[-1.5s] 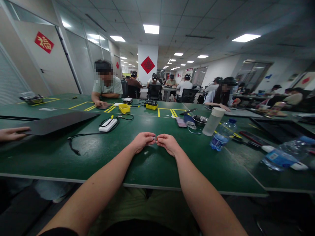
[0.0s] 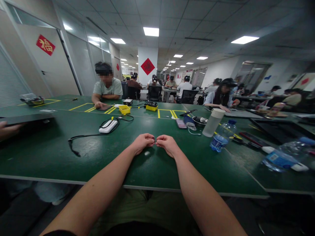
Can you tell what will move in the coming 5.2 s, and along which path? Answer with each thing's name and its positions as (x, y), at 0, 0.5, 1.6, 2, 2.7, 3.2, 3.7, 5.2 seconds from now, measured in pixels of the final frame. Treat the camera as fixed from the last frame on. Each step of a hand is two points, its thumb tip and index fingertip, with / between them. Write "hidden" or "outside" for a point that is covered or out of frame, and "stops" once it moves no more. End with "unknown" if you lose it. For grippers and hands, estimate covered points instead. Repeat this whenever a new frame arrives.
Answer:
left hand: (155, 142)/(154, 139) (154, 143)/(156, 140) (153, 142)/(154, 139) (154, 141)/(153, 140) (155, 141)/(156, 142) (152, 136)/(155, 141) stops
right hand: (157, 142)/(158, 140) (158, 142)/(157, 139) (157, 143)/(157, 138) (157, 142)/(158, 140) (156, 141)/(157, 140) (158, 139)/(157, 140) (157, 141)/(157, 140) (160, 135)/(157, 140)

